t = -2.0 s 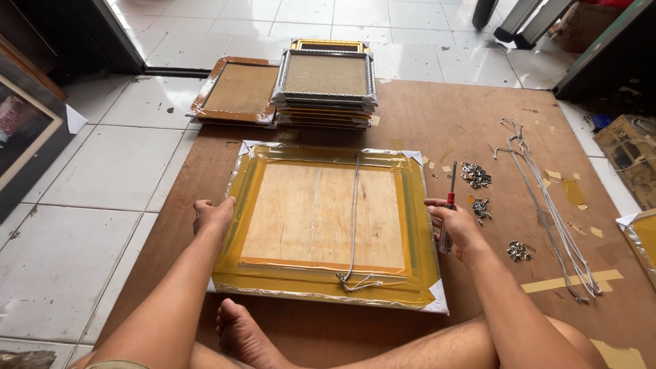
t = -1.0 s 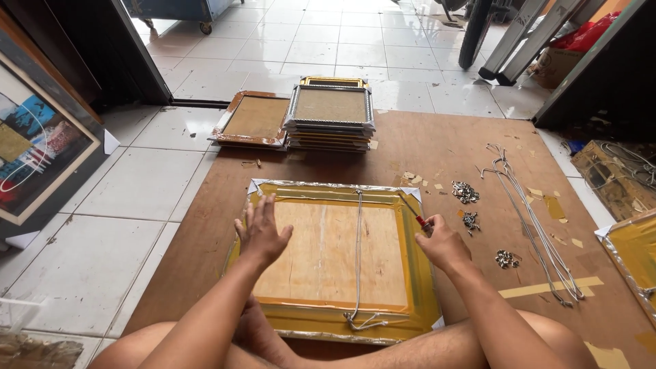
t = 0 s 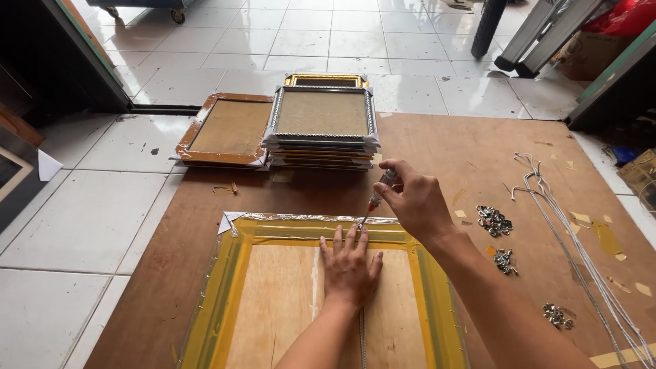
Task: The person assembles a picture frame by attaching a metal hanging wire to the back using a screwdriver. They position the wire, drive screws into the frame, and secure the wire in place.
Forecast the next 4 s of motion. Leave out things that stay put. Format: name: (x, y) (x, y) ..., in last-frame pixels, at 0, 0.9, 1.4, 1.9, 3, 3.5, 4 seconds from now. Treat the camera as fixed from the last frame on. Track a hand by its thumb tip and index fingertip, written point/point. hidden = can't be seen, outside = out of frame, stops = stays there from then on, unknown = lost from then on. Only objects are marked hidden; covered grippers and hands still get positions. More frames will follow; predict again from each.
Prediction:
right hand: (376, 187)/(381, 165) (362, 187)/(371, 174) (349, 181)/(373, 155) (351, 177)/(381, 169) (353, 182)/(386, 176) (353, 195)/(373, 186) (369, 211)/(379, 187)

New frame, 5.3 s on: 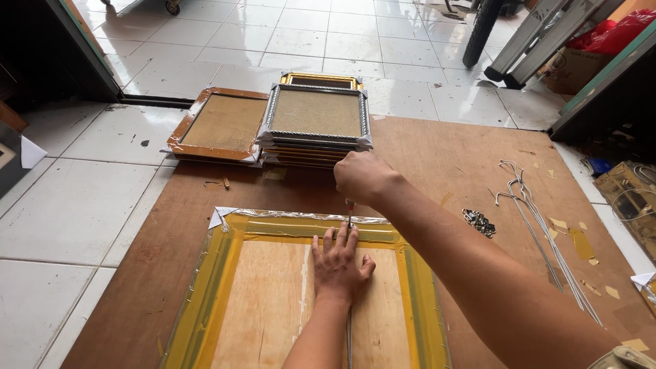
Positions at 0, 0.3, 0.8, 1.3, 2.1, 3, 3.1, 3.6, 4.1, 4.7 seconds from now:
right hand: (344, 193)/(349, 190) (349, 200)/(346, 193) (336, 186)/(334, 171) (344, 197)/(334, 191) (347, 197)/(345, 186) (355, 187)/(357, 185) (358, 195)/(353, 194) (342, 173)/(364, 172) (356, 197)/(343, 190) (350, 178)/(360, 178)

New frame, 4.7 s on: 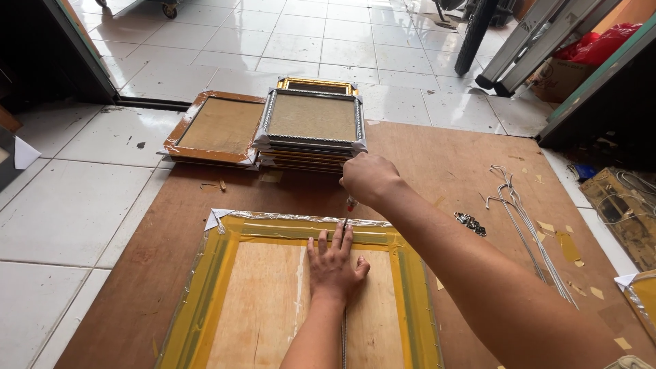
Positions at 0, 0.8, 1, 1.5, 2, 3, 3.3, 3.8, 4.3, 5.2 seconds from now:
right hand: (345, 181)/(355, 181) (327, 183)/(349, 183) (333, 191)/(340, 191) (328, 198)/(340, 186) (330, 183)/(355, 185) (362, 197)/(356, 194) (358, 210)/(334, 164) (352, 194)/(354, 190) (349, 206)/(363, 168) (336, 181)/(371, 164)

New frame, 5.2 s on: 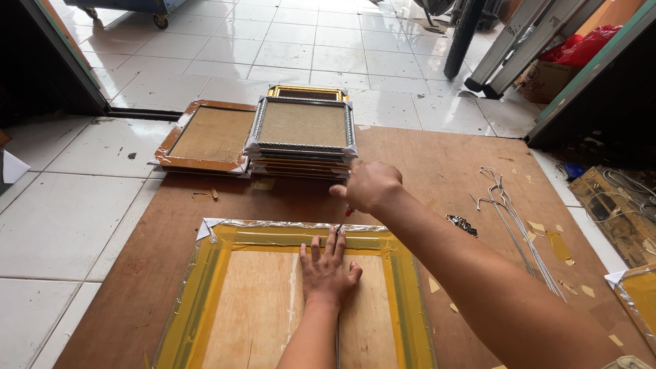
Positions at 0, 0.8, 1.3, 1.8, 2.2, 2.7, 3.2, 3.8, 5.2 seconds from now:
red and clear handled screwdriver: (350, 209) (345, 213) (341, 209) (342, 210) (344, 208) (368, 190) (343, 212) (326, 209) (479, 175)
right hand: (328, 187)/(363, 169) (330, 211)/(343, 151) (338, 202)/(337, 205) (324, 180)/(356, 195) (354, 198)/(344, 201) (376, 197)/(384, 192) (336, 227)/(342, 226) (334, 226)/(331, 221) (449, 201)/(463, 194)

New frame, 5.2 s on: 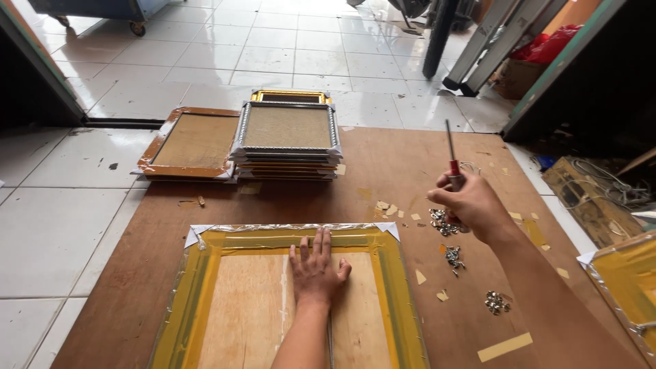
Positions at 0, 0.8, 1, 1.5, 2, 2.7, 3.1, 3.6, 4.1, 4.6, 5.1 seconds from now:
red and clear handled screwdriver: (454, 168) (486, 242) (482, 242) (475, 238) (349, 349) outside outside (360, 368) (355, 345) (359, 334) (360, 345)
silver-white hanging wire: (330, 336) (330, 336) (330, 336) (330, 336) (330, 336) (335, 325) (333, 317) (332, 320) (331, 303) (329, 294) (328, 297)
left hand: (343, 262)/(326, 230) (343, 263)/(329, 233) (342, 263)/(329, 232) (337, 241)/(303, 221) outside outside outside outside (321, 350)/(325, 343) (325, 340)/(325, 341) (331, 346)/(325, 345)
right hand: (428, 194)/(441, 186) (472, 261)/(475, 258) (469, 259)/(470, 257) (464, 254)/(462, 251) outside/(346, 364) outside outside outside (332, 365)/(346, 362) (332, 347)/(352, 353) (340, 349)/(345, 355)

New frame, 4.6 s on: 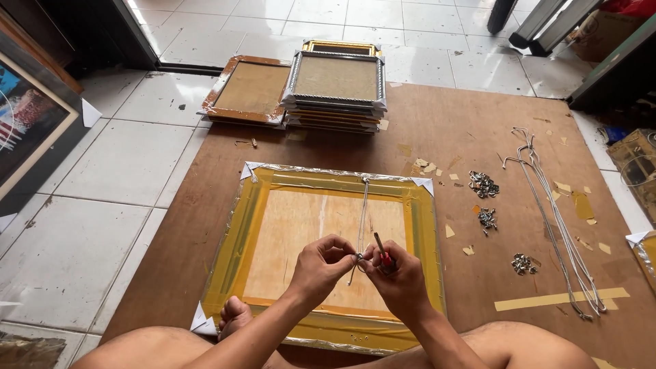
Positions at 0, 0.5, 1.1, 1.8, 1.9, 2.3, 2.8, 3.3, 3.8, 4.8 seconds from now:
red and clear handled screwdriver: (385, 256) (386, 264) (386, 261) (391, 249) (392, 248) (394, 252) (397, 248) (400, 248) (393, 247) (398, 245)
silver-white hanging wire: (362, 225) (361, 227) (359, 224) (353, 216) (352, 216) (352, 217) (353, 214) (355, 217) (353, 220) (348, 224)
left hand: (355, 257)/(355, 258) (360, 259)/(355, 257) (358, 285)/(363, 263) (347, 271)/(356, 249) (348, 270)/(357, 249) (355, 269)/(355, 249) (354, 272)/(349, 247) (361, 272)/(360, 251) (354, 261)/(355, 265) (329, 242)/(331, 247)
right hand: (361, 264)/(377, 270) (368, 264)/(371, 270) (361, 267)/(375, 274) (363, 261)/(380, 259) (363, 261)/(379, 258) (363, 259)/(380, 259) (367, 256)/(384, 255) (370, 255)/(387, 255) (364, 258)/(381, 256) (373, 258)/(384, 252)

